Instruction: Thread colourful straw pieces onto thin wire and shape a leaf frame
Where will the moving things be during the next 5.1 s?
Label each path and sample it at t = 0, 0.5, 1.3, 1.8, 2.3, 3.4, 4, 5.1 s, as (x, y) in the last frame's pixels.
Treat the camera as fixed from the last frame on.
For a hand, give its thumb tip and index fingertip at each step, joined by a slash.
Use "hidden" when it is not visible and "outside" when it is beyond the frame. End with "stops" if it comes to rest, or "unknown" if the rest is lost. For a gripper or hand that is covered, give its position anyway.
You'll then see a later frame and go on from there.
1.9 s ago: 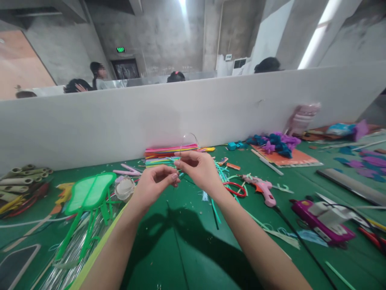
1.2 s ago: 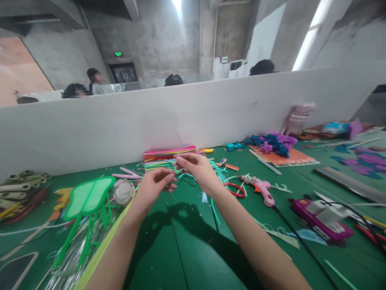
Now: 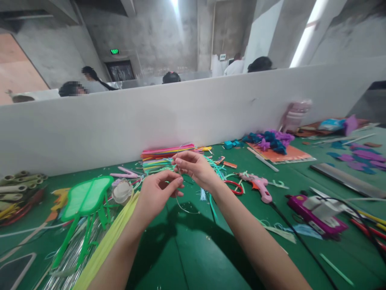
thin curved silver wire: (179, 177) (181, 178) (181, 180) (176, 183) (173, 181) (162, 187) (163, 186) (139, 177)
left hand: (184, 179)/(182, 181) (185, 183)/(184, 187) (187, 184)/(184, 191) (179, 173)/(176, 180) (174, 171)/(172, 168) (166, 168)/(165, 172) (164, 169)/(163, 173) (136, 159)/(137, 161)
right hand: (176, 161)/(176, 160) (178, 159)/(179, 155) (181, 153)/(181, 149) (174, 161)/(173, 157) (174, 160)/(174, 159) (176, 165)/(178, 162) (176, 161)/(176, 160) (157, 179)/(155, 176)

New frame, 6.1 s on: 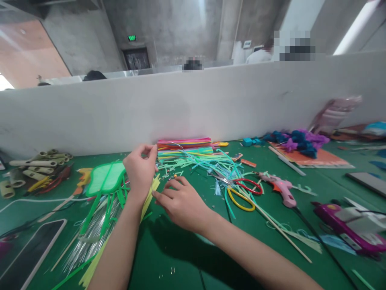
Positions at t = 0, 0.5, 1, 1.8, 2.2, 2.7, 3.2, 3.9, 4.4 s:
thin curved silver wire: (156, 155) (155, 155) (152, 155) (168, 173) (161, 169) (159, 208) (157, 217) (163, 221) (163, 221)
thin curved silver wire: hidden hidden hidden (173, 188) (195, 191) (221, 209) (218, 204) (209, 199) (204, 205)
left hand: (156, 145)/(157, 152) (155, 145)/(155, 151) (151, 144)/(151, 150) (177, 147)/(177, 153) (167, 150)/(164, 158) (160, 185)/(159, 189) (162, 217)/(154, 195) (171, 247)/(162, 197) (172, 247)/(164, 197)
right hand: (158, 200)/(153, 194) (155, 204)/(153, 199) (165, 198)/(153, 197) (166, 182)/(169, 183) (186, 179)/(182, 179) (212, 200)/(207, 200) (216, 207)/(209, 195) (213, 210)/(210, 193) (213, 249)/(204, 208)

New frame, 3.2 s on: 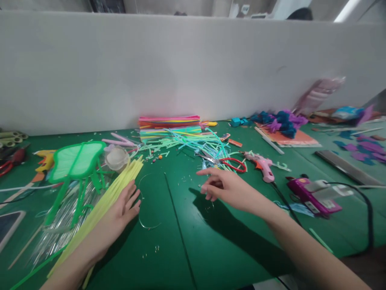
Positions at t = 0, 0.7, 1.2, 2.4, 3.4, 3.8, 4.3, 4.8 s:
thin curved silver wire: (208, 187) (197, 182) (191, 188) stops
left hand: (144, 202)/(135, 179) (155, 229)/(145, 181) (156, 228)/(147, 180) (154, 220)/(142, 179) (156, 223)/(147, 179) (156, 226)/(147, 180) (155, 225)/(145, 180) (156, 225)/(144, 180)
right hand: (203, 188)/(196, 176) (199, 190)/(196, 174) (198, 226)/(190, 188) (191, 219)/(189, 171) (189, 219)/(186, 172) (188, 220)/(184, 172) (186, 214)/(184, 166) (187, 216)/(186, 167)

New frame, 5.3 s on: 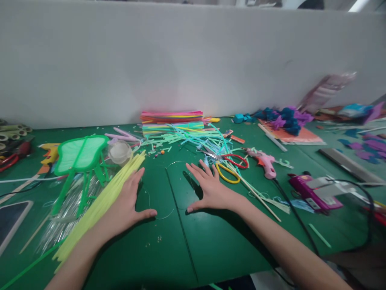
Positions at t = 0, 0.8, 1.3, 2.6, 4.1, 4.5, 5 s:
left hand: (156, 207)/(144, 169) (151, 174)/(146, 165) (154, 170)/(152, 166) (173, 132)/(166, 129) (178, 132)/(175, 139) (169, 128)/(174, 139) (152, 113)/(160, 128)
right hand: (187, 213)/(187, 164) (185, 168)/(188, 160) (182, 167)/(183, 161) (180, 136)/(174, 130) (185, 131)/(180, 133) (186, 129)/(172, 130) (186, 135)/(181, 114)

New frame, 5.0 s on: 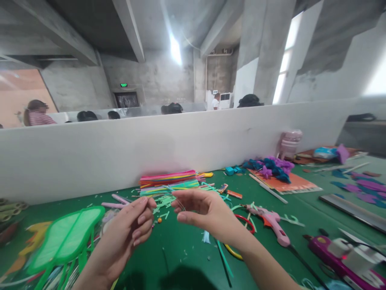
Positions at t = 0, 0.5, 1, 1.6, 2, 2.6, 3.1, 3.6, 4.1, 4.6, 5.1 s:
thin curved silver wire: (154, 201) (152, 203) (153, 208) (152, 209) (153, 205) (156, 210) (157, 213) (161, 222) (160, 235) (164, 235) (162, 226)
thin curved silver wire: (156, 200) (153, 201) (155, 206) (154, 208) (154, 205) (158, 210) (159, 213) (163, 222) (162, 235) (166, 235) (164, 226)
left hand: (148, 195)/(155, 206) (145, 194)/(149, 210) (149, 196)/(151, 213) (146, 196)/(145, 209) (148, 195)/(147, 211) (151, 197)/(153, 213) (151, 200)/(150, 218) (158, 208)/(153, 225) (156, 207)/(151, 227) (166, 211)/(160, 228) (160, 204)/(165, 212)
right hand: (176, 217)/(172, 195) (174, 210)/(168, 199) (179, 212)/(160, 203) (174, 216)/(165, 214) (173, 210)/(169, 211) (170, 213)/(171, 218) (170, 215)/(172, 218) (170, 216)/(171, 220) (174, 216)/(171, 217) (173, 223)/(167, 223) (186, 200)/(185, 203)

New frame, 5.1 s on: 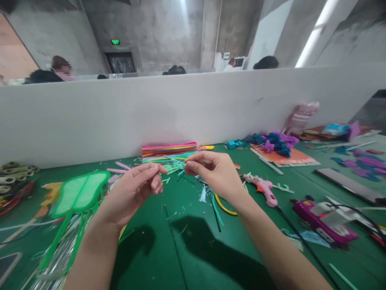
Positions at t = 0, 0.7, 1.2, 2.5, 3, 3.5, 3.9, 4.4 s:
thin curved silver wire: (163, 184) (160, 182) (168, 187) (155, 198) (162, 201) stops
thin curved silver wire: (165, 184) (162, 182) (170, 187) (157, 199) (163, 202) stops
left hand: (160, 165)/(166, 173) (164, 167)/(160, 170) (170, 177)/(171, 180) (164, 180)/(165, 178) (166, 182)/(165, 183) (169, 182)/(167, 182) (168, 182)/(166, 183) (166, 177)/(164, 178)
right hand: (186, 163)/(185, 166) (185, 167)/(183, 171) (183, 166)/(182, 169) (192, 167)/(189, 173) (196, 161)/(191, 171) (197, 156)/(192, 170) (204, 168)/(201, 173) (209, 158)/(203, 165)

